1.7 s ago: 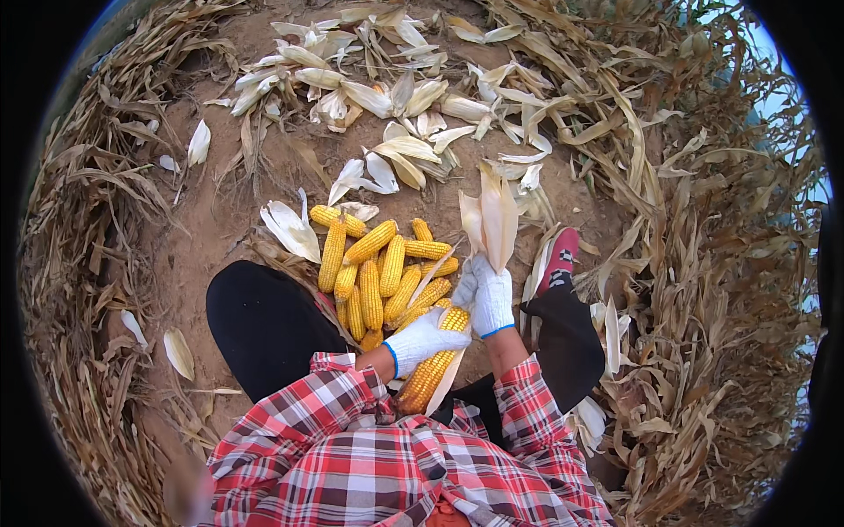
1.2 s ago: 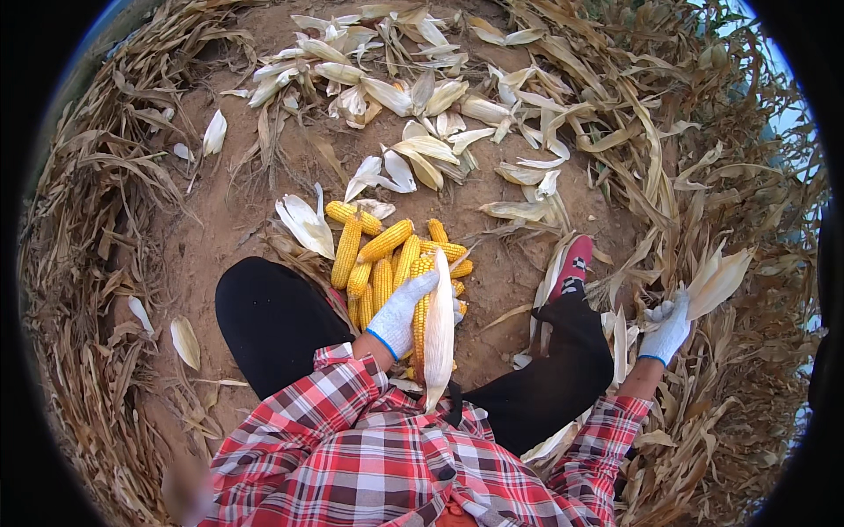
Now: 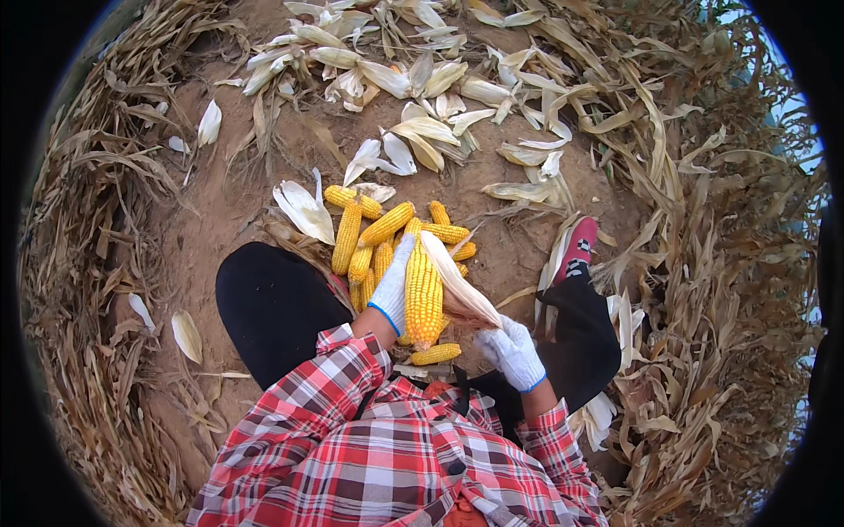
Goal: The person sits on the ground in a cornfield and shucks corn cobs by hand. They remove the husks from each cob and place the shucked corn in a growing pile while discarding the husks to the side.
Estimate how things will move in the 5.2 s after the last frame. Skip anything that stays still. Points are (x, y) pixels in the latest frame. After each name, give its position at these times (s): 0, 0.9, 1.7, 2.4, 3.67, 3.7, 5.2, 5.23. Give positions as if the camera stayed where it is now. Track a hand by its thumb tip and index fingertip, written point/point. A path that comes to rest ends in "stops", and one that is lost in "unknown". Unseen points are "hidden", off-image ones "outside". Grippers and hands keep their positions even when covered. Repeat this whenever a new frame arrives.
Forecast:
large yellow corn cob: (423, 292) (456, 336) (449, 351) (434, 288) (370, 188) stops
white corn husk: (460, 285) (562, 285) (515, 243) (679, 294) hidden hidden hidden hidden
plump yellowish unshucked corn ear: (444, 79) (444, 79) (444, 79) (444, 79) (451, 63) (453, 63) (437, 173) (437, 173)
left hand: (412, 235)/(445, 242) (479, 329)/(482, 325) (471, 369)/(473, 337) (447, 264)/(436, 261) (442, 106)/(434, 92) (444, 99)/(435, 84) (415, 168)/(411, 144) (415, 167)/(411, 144)
right hand: (483, 333)/(473, 331) (627, 262)/(615, 277) (502, 275)/(491, 288) (662, 312)/(673, 321) (469, 207)/(483, 189) stops

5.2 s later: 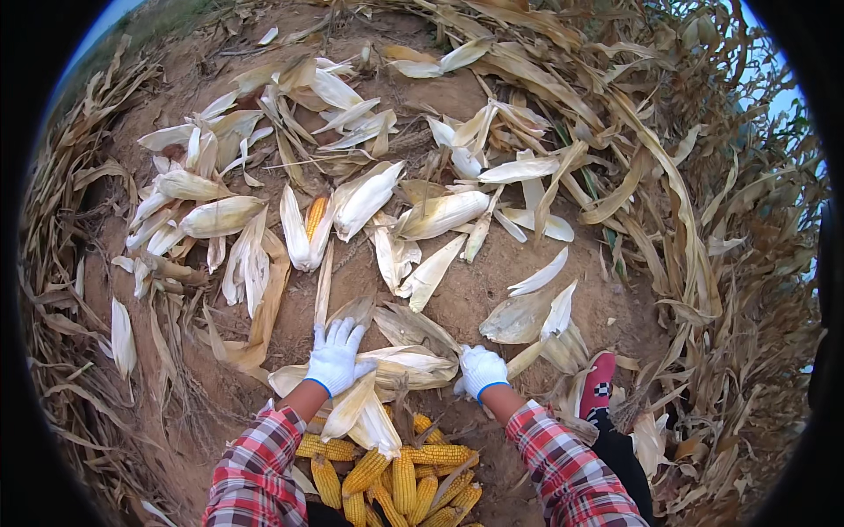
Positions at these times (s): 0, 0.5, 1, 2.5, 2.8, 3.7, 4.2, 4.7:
unshucked corn ear with long shank: (444, 213) (444, 213) (450, 216) (359, 314) stops
slender beige-husked corn ear: hidden hidden hidden (463, 196) (453, 270) (444, 386) stops
white unshucked corn ear: (367, 199) (367, 199) (367, 199) (367, 199) (367, 199) (392, 243) (422, 363) (422, 363)
orange-yellow corn ear: (309, 225) (309, 225) (309, 225) (309, 225) (309, 225) (309, 225) (309, 225) (340, 221)
left hand: (373, 364)/(359, 327) (368, 360)/(363, 331) (367, 358)/(363, 329) (323, 330)/(348, 316) (333, 331)/(352, 317) (357, 342)/(370, 323) (375, 350)/(372, 329) (361, 339)/(370, 324)
right hand: (457, 388)/(468, 357) (470, 351)/(482, 336) (432, 228)/(420, 211) (440, 224)/(446, 218) (445, 307)/(452, 292) (405, 276)/(396, 268) (324, 286)/(326, 238) (357, 246)/(363, 222)

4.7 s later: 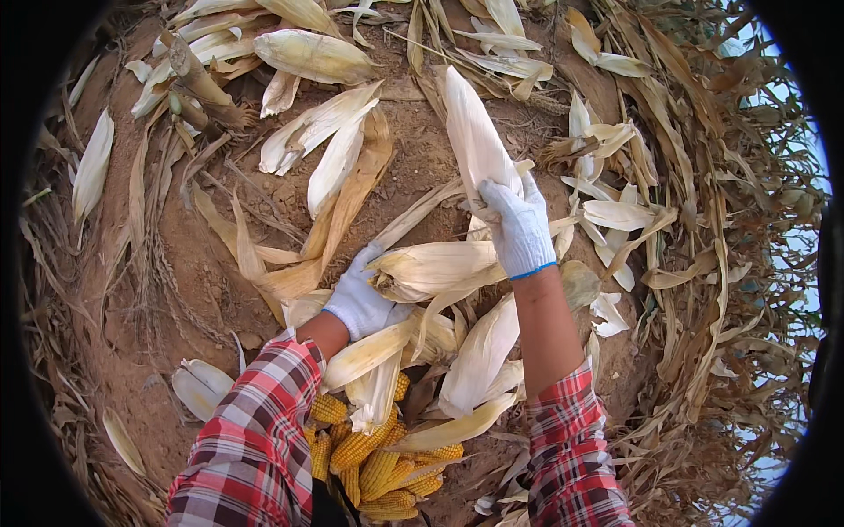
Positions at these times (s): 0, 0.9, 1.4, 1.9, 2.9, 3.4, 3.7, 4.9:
orange-yellow corn ear: (480, 145) (522, 505) outside outside outside outside outside outside
broad tan corn husk: (475, 134) (495, 371) (617, 453) (578, 479) stops
left hand: (407, 285)/(420, 269) (524, 487)/(496, 455) outside outside outside outside/(432, 521) outside/(409, 507) outside/(440, 521)
right hand: (491, 188)/(498, 161) outside/(522, 500) outside outside outside (515, 500)/(504, 499) (497, 512)/(482, 525) outside

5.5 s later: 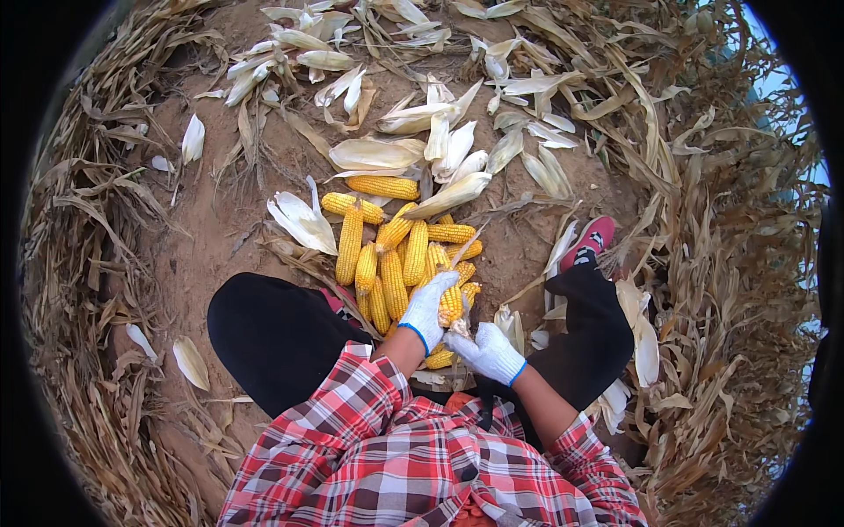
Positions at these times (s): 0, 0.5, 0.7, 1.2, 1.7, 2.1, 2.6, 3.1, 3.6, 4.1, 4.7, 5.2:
slender beige-husked corn ear: (468, 169) (468, 169) (468, 169) (468, 169) (468, 169) (468, 169) (465, 175) (480, 231) (465, 210) (459, 193) (478, 231) (467, 226)
orange-yellow corn ear: (451, 303) (364, 226) (352, 215) hidden hidden hidden hidden hidden hidden hidden hidden hidden
corn stem stub with husk strip: (460, 329) (662, 307) (683, 339) hidden hidden hidden hidden hidden hidden hidden hidden hidden
left hand: (448, 273)/(452, 275) (393, 240)/(397, 240) (413, 242)/(412, 240) (426, 111)/(423, 100) (396, 145)/(389, 134) (408, 140)/(402, 129) (430, 154)/(423, 144) (504, 243)/(492, 228) (477, 207)/(472, 209) (467, 186)/(464, 184) (488, 253)/(479, 242) (460, 192)/(467, 201)
right hand: (445, 347)/(459, 352) (653, 297)/(662, 288) (665, 347)/(691, 338) (541, 230)/(546, 208) (464, 236)/(466, 234) (456, 243)/(452, 234) (469, 188)/(472, 178) (518, 193)/(503, 183) (580, 222)/(581, 223) (510, 215)/(505, 202) (500, 203)/(497, 208) (503, 191)/(490, 191)

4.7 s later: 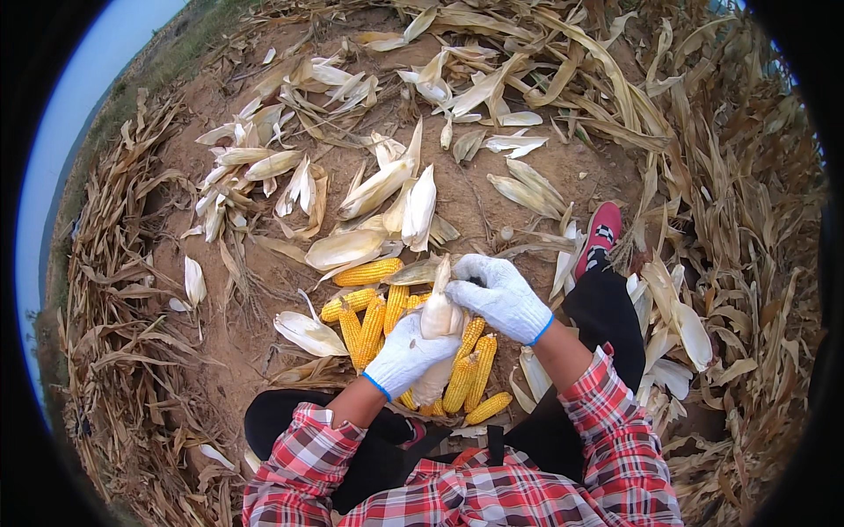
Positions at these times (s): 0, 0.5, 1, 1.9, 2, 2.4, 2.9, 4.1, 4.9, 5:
slender beige-husked corn ear: (438, 329) (430, 324) (422, 357) (419, 317) (415, 318) (325, 276) (435, 324) (432, 340) (377, 303) (358, 295)
left hand: (460, 340)/(455, 324) (413, 288)/(431, 284) (387, 275)/(398, 280) (421, 281)/(428, 278) (406, 274)/(415, 270) (283, 243)/(304, 240) (456, 326)/(445, 296) (407, 289)/(420, 288) (328, 252)/(340, 252) (299, 247)/(315, 248)
right hand: (453, 289)/(455, 290) (455, 271)/(446, 270) (435, 341)/(426, 342) (443, 290)/(429, 290) (439, 304)/(426, 308) (482, 367)/(485, 348) (441, 291)/(438, 283) (446, 297)/(436, 299) (466, 353)/(467, 346) (484, 352)/(485, 346)

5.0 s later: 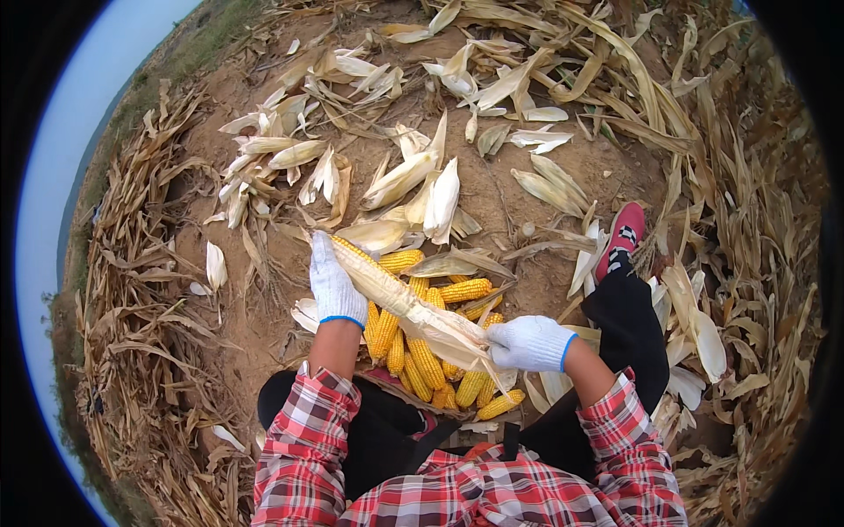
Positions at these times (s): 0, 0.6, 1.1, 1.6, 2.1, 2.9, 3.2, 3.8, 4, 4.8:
slender beige-husked corn ear: (376, 283) (429, 285) (442, 281) (442, 284) (442, 290) (436, 297) (437, 302) (449, 300) (456, 310) (456, 317)
left hand: (319, 234)/(336, 235) (377, 240)/(412, 237) (436, 270)/(436, 247) (438, 277)/(435, 249) (436, 278)/(434, 250) (441, 293)/(438, 267) (450, 294)/(444, 275) (471, 309)/(453, 274) (488, 327)/(460, 282) (480, 337)/(467, 294)
right hand: (499, 347)/(502, 341) (470, 320)/(465, 299) (461, 324)/(458, 305) (467, 318)/(458, 298) (470, 311)/(464, 304) (453, 335)/(450, 313) (451, 341)/(452, 320) (478, 304)/(476, 305) (478, 306)/(484, 299) (486, 298)/(485, 297)

